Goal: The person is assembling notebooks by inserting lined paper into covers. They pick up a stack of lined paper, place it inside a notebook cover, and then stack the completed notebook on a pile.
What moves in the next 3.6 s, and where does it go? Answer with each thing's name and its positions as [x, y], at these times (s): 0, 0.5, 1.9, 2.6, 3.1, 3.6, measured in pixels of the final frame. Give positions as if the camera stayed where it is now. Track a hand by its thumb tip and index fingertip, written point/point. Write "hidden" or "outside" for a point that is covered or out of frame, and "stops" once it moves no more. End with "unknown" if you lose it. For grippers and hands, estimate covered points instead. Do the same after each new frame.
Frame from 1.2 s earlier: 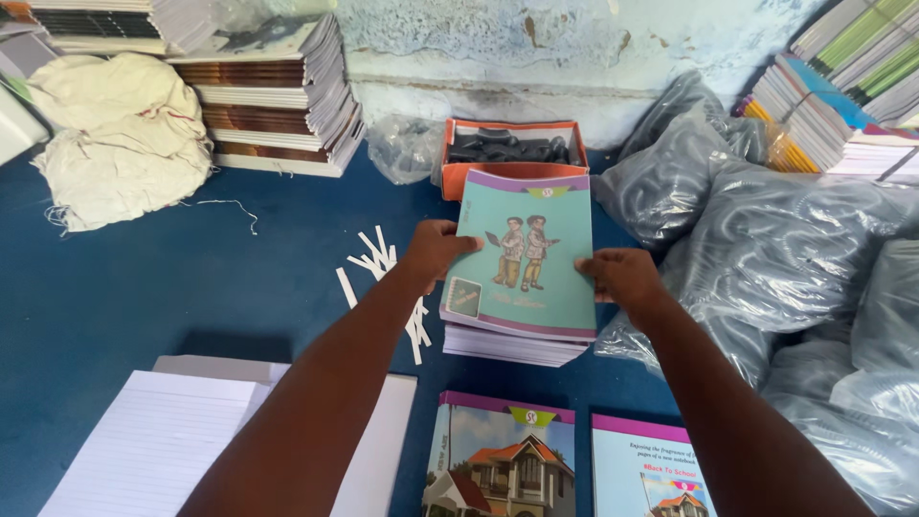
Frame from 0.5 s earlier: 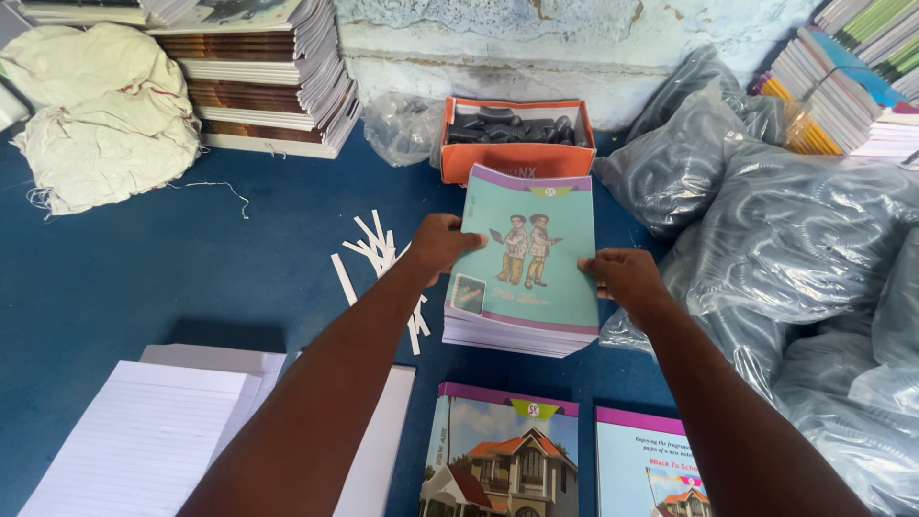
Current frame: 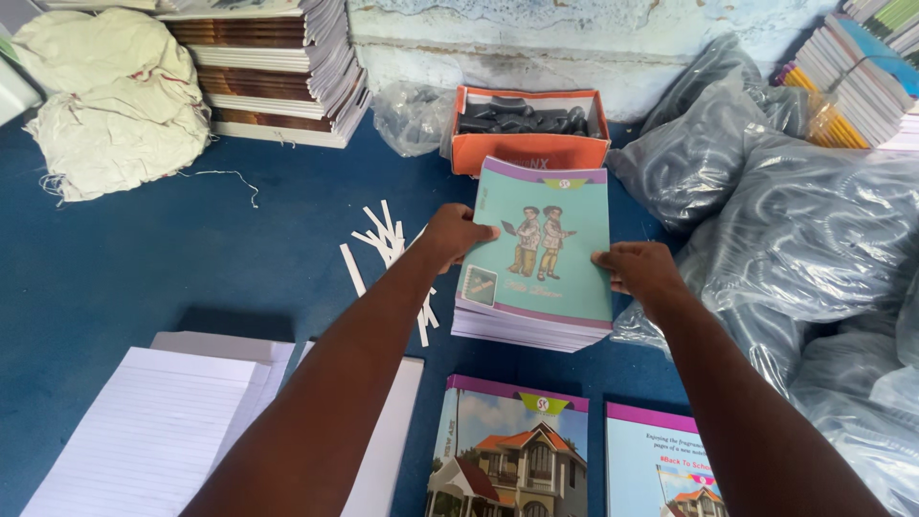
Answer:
left hand: [498, 231]/[487, 224] [499, 232]/[492, 225] [500, 238]/[489, 228] [501, 231]/[489, 237] [516, 215]/[494, 227] [503, 194]/[507, 216]
right hand: [597, 254]/[598, 256] [596, 256]/[606, 261] [598, 257]/[603, 261] [597, 244]/[593, 261] [603, 210]/[594, 243] [605, 201]/[584, 238]

